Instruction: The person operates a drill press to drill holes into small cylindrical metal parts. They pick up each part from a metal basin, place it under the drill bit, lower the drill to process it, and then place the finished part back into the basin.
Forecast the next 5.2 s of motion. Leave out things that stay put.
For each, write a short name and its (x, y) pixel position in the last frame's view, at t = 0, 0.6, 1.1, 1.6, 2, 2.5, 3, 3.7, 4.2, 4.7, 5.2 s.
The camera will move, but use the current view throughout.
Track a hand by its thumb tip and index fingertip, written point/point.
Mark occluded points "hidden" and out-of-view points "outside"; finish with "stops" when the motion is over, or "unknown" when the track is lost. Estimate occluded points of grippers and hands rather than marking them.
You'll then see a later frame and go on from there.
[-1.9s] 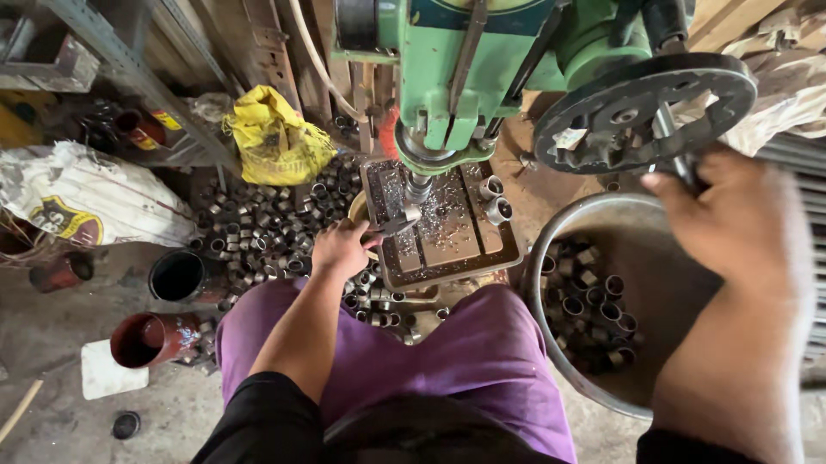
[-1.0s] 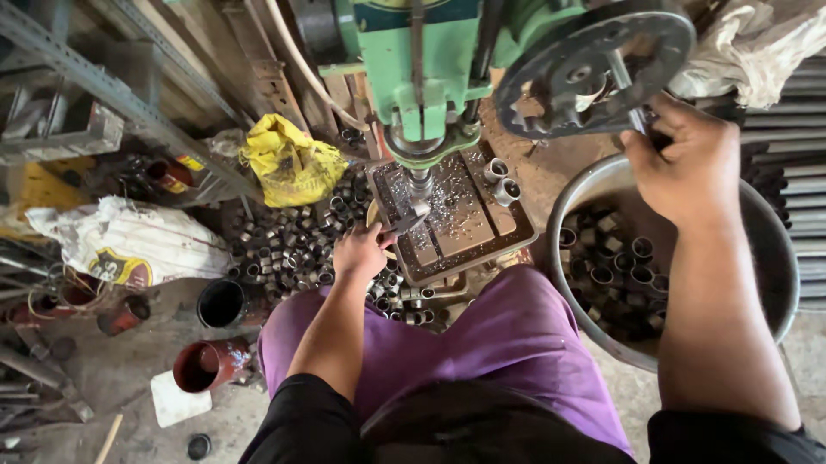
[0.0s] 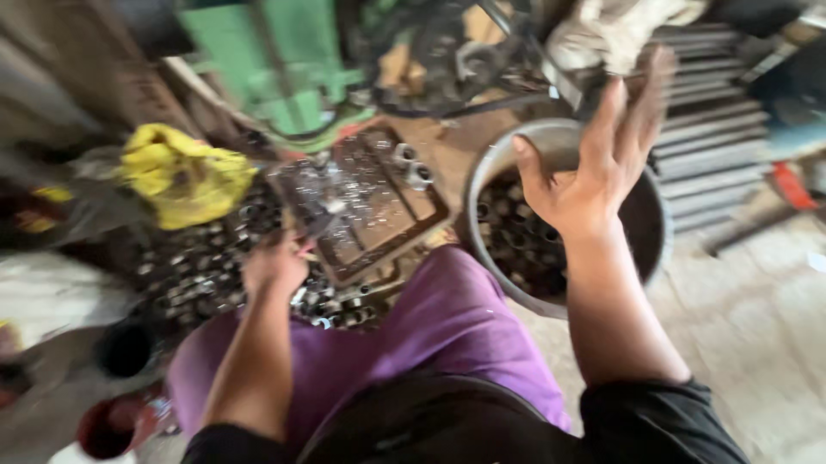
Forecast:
red-handled pliers: (314, 228) (285, 255) (205, 287) (261, 271) (349, 263) (370, 270) (365, 272) (336, 255) (317, 235) stops
black drill press feed wheel with handles: (445, 54) (436, 66) (436, 66) (436, 66) (436, 66) (436, 66) (436, 66) (436, 66) (486, 42) stops
small cylindrical metal sleeve: (334, 206) (304, 230) hidden hidden hidden hidden hidden hidden hidden hidden hidden
small cylindrical metal sleeve: hidden hidden hidden hidden (494, 232) (415, 243) (399, 254) (355, 235) (334, 212) stops
left hand: (298, 248)/(293, 236) (262, 285)/(259, 268) (217, 304)/(185, 301) (259, 289)/(250, 291) (324, 291)/(326, 281) (334, 303)/(341, 287) (333, 306)/(341, 285) (311, 280)/(299, 260) (305, 253)/(293, 246) (308, 248)/(293, 243) (308, 246)/(291, 240)
right hand: (528, 144)/(644, 78) (571, 211)/(590, 191) (538, 260)/(535, 249) (546, 267)/(565, 259) (507, 223)/(498, 218) (423, 232)/(420, 229) (412, 265)/(396, 235) (454, 203)/(453, 185) (585, 64)/(598, 50) (532, 113)/(546, 97) (507, 121)/(509, 108)

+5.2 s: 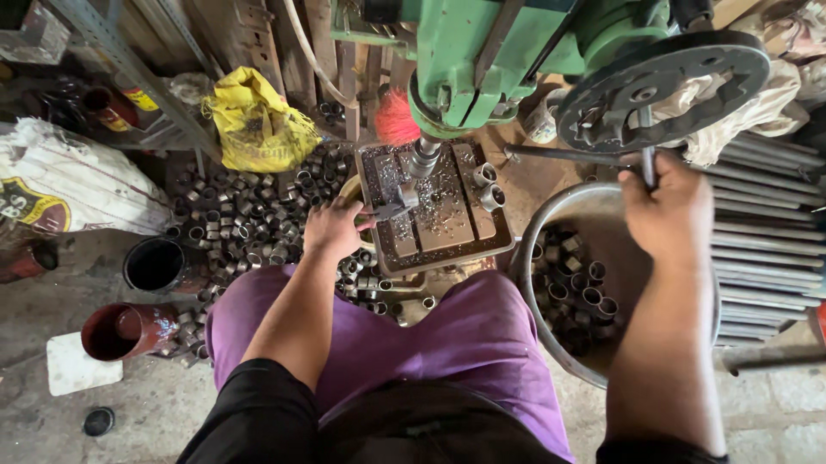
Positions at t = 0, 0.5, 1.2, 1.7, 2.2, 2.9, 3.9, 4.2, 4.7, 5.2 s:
right hand: (625, 172)/(630, 162) (625, 171)/(626, 167) (629, 174)/(630, 170) (618, 170)/(626, 171) (613, 167)/(620, 164) (604, 162)/(610, 156) outside (696, 88)/(679, 89) (642, 184)/(638, 183) (602, 173)/(609, 168)

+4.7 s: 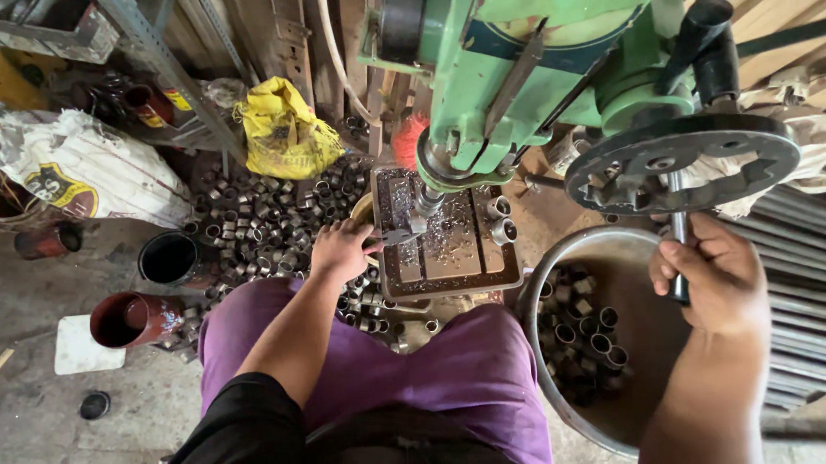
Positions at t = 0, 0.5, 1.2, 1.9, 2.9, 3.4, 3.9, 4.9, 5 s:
red-handled pliers: (394, 237) (396, 241) (385, 221) (307, 236) (453, 280) (445, 277) (411, 236) stops
black drill press feed wheel with handles: (680, 164) (696, 167) (664, 130) (700, 149) stops
small cylindrical metal sleeve: hidden hidden hidden hidden (505, 268) (486, 264) (433, 224) stops
left hand: (382, 245)/(372, 232) (381, 246)/(374, 233) (358, 238)/(357, 218) (296, 256)/(283, 240) (412, 292)/(423, 282) (407, 288)/(422, 282) (399, 250)/(386, 239) (400, 242)/(388, 231) (400, 242)/(389, 231)
right hand: (664, 244)/(659, 242) (623, 225)/(631, 221) (702, 262)/outside (566, 290)/(586, 283) (514, 284)/(527, 252) (495, 276)/(504, 248) (601, 282)/(617, 257) (687, 230)/(699, 212) (688, 230)/(701, 210)

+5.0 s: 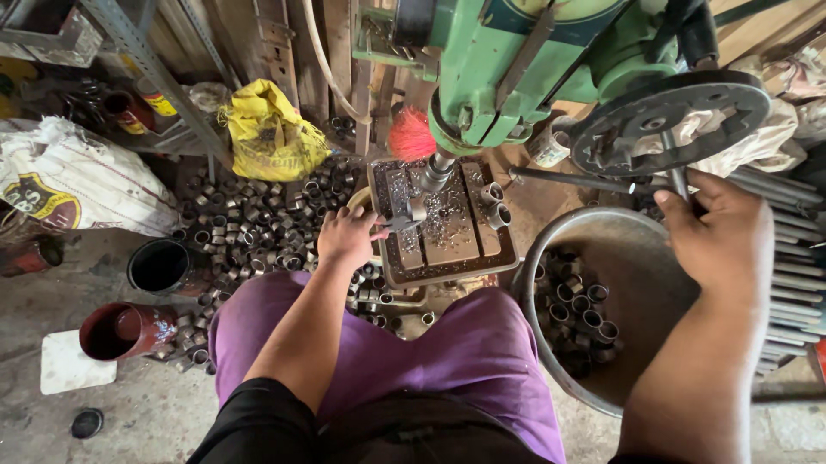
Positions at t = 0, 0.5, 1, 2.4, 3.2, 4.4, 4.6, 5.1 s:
black drill press feed wheel with handles: (667, 124) (666, 121) (666, 118) (673, 117) (670, 111) (668, 133) (656, 139) (640, 144)
right hand: (658, 197)/(668, 179) (639, 195)/(654, 191) (625, 188)/(639, 191) (618, 184)/(627, 182) (614, 179)/(624, 178) (620, 137)/(618, 126) (626, 172)/(641, 133) (644, 205)/(647, 182)

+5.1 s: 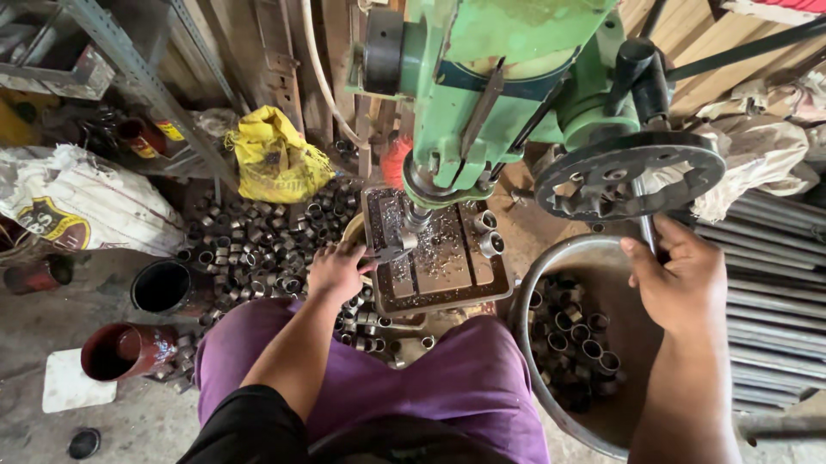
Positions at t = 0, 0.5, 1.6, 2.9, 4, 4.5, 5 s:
red-handled pliers: (386, 254) (387, 251) (379, 252) (352, 277) (430, 304) (398, 267) (384, 258)
small cylindrical metal sleeve: hidden hidden hidden hidden (466, 302) (420, 253) (406, 244)
left hand: (373, 262)/(363, 248) (375, 261)/(363, 247) (356, 263)/(353, 252) (317, 303)/(330, 292) (388, 313)/(397, 302) (374, 273)/(365, 262) (373, 266)/(361, 255)
right hand: (626, 241)/(629, 218) (629, 234)/(639, 206) (698, 256)/outside (576, 333)/(581, 329) (466, 288)/(465, 286) (510, 289)/(515, 270) (719, 240)/(734, 235)

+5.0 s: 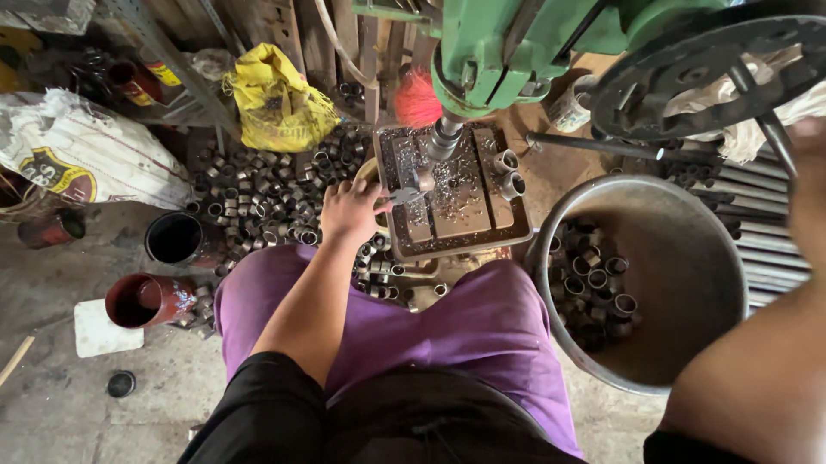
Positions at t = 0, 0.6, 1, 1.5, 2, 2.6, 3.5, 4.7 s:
black drill press feed wheel with handles: (716, 71) (719, 72) (718, 72) (714, 68) (701, 66) (694, 62) (695, 87) (707, 68)
right hand: (783, 154)/(800, 149) (672, 161)/(669, 171) (663, 161)/(668, 161) (659, 157)/(665, 156) (654, 152)/(661, 154) (649, 144)/(654, 140) (660, 37)/(641, 52) (678, 169)/(679, 145)

